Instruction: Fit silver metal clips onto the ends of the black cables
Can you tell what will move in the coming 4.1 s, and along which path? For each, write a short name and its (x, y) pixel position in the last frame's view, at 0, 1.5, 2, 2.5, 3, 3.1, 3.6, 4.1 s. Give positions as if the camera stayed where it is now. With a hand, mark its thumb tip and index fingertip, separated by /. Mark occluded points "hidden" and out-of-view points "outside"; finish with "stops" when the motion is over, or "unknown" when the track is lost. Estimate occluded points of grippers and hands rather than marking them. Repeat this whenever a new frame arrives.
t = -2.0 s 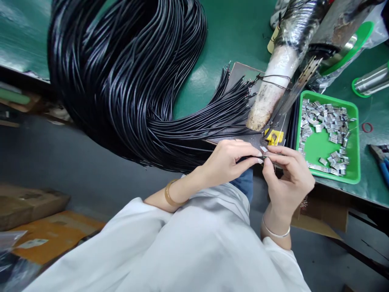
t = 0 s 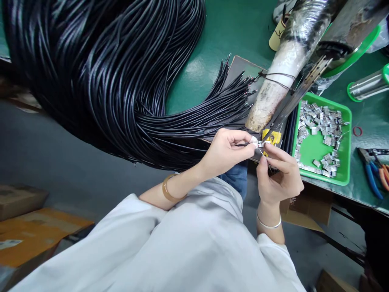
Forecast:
black cable: (243, 144) (243, 144) (242, 146) (230, 155) (234, 164) (235, 164) (238, 149) (241, 144)
silver metal clip: (261, 144) (265, 144) (265, 146) (246, 160) (250, 162) (252, 163) (261, 152) (264, 144)
left hand: (259, 147)/(258, 152) (258, 147)/(261, 150) (256, 150)/(260, 151) (249, 160)/(245, 165) unknown
right hand: (259, 157)/(264, 160) (263, 152)/(267, 154) (262, 151)/(265, 154) (278, 167)/(275, 166) (255, 162)/(253, 164) (256, 162)/(255, 164) (290, 164)/(301, 161) (262, 154)/(266, 156)

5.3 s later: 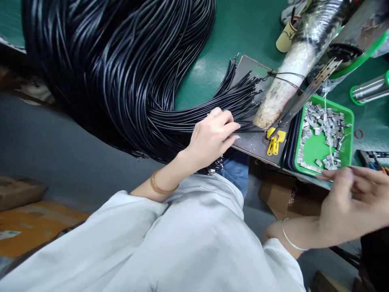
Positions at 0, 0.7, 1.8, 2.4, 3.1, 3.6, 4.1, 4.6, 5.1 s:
black cable: hidden (220, 97) (246, 153) (248, 145) (248, 143) (250, 144) (251, 138) stops
left hand: (239, 134)/(240, 132) (240, 106)/(234, 109) (266, 154)/(261, 158) (266, 154)/(262, 153) (264, 148)/(263, 151) (263, 151)/(265, 152) (267, 141)/(267, 143) stops

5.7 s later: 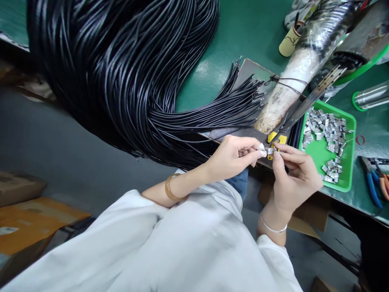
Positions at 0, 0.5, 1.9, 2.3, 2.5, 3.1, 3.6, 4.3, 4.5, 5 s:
black cable: hidden hidden hidden hidden hidden hidden hidden (250, 191) (246, 161) (246, 157)
left hand: (266, 154)/(262, 158) (264, 148)/(261, 153) (267, 153)/(259, 159) (266, 146)/(260, 155) (269, 143)/(265, 152) (263, 158)/(257, 166) (237, 143)/(236, 141) (242, 190)/(246, 194) (258, 172)/(258, 176) (265, 161)/(262, 162)
right hand: (274, 153)/(277, 154) (270, 154)/(273, 156) (303, 165)/(313, 162) (267, 155)/(272, 156) (268, 154)/(273, 154) (281, 166)/(283, 162) (337, 174)/(345, 175) (317, 163)/(321, 166) (319, 162)/(327, 167) (268, 159)/(268, 157)

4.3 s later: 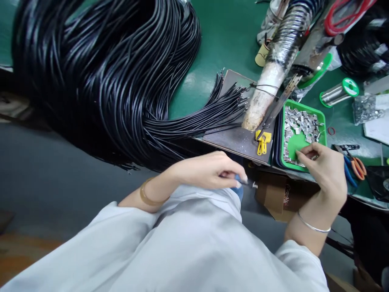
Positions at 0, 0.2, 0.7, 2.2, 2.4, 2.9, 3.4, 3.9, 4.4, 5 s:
black cable: (244, 182) (238, 157) (238, 153) (239, 145) stops
silver metal clip: hidden hidden (255, 147) (255, 146) (256, 144) (258, 142) (258, 140) (259, 141) (257, 144) (258, 141)
left hand: (237, 183)/(242, 187) (249, 164)/(250, 169) (254, 154)/(252, 156) (252, 150)/(251, 153) (252, 149)/(253, 152) (253, 143)/(255, 147) (254, 140)/(256, 145) (256, 144)/(256, 146) (253, 146)/(251, 151) (255, 142)/(253, 148)
right hand: (299, 154)/(303, 156) (299, 151)/(305, 154) (256, 152)/(256, 152) (255, 156)/(259, 157) (257, 153)/(260, 152) (257, 150)/(260, 147) (256, 148)/(259, 146) (256, 147)/(259, 147) (257, 149)/(259, 150) (257, 148)/(258, 147)

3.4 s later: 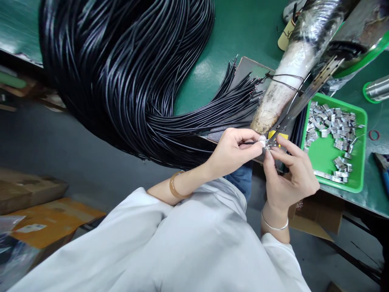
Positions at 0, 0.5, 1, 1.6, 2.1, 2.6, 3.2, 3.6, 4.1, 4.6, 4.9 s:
black cable: (248, 144) (249, 144) (247, 148) (248, 145) (249, 151) (245, 149) (248, 147) (248, 150) (247, 163) (245, 148) (246, 146)
silver metal clip: (270, 144) (271, 146) (269, 149) (270, 145) (269, 153) (272, 152) (272, 147) (272, 151) (265, 163) (269, 148) (268, 149)
left hand: (265, 144)/(267, 149) (266, 149)/(267, 151) (263, 151)/(261, 156) (265, 146)/(263, 153) (264, 156)/(263, 156) (264, 156)/(260, 158) (264, 147)/(265, 151) (263, 152)/(261, 155) (266, 163)/(261, 169) (265, 152)/(258, 157) (266, 152)/(255, 157)

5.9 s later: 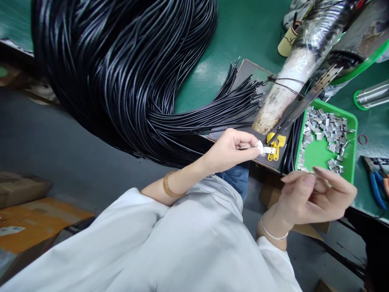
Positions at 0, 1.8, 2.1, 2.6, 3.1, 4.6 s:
bunch of black cables: (219, 112) (219, 112) (219, 112) (197, 113) (158, 56) (212, 123)
left hand: (264, 154)/(257, 157) (238, 162)/(241, 155) (216, 118)/(214, 96) (202, 122)/(203, 109) (173, 72)/(172, 83) (237, 144)/(235, 140)
right hand: (302, 172)/(312, 166) (344, 150)/(343, 151) (346, 127)/(346, 132) (327, 149)/(326, 149) (378, 199)/outside (310, 152)/(317, 158)

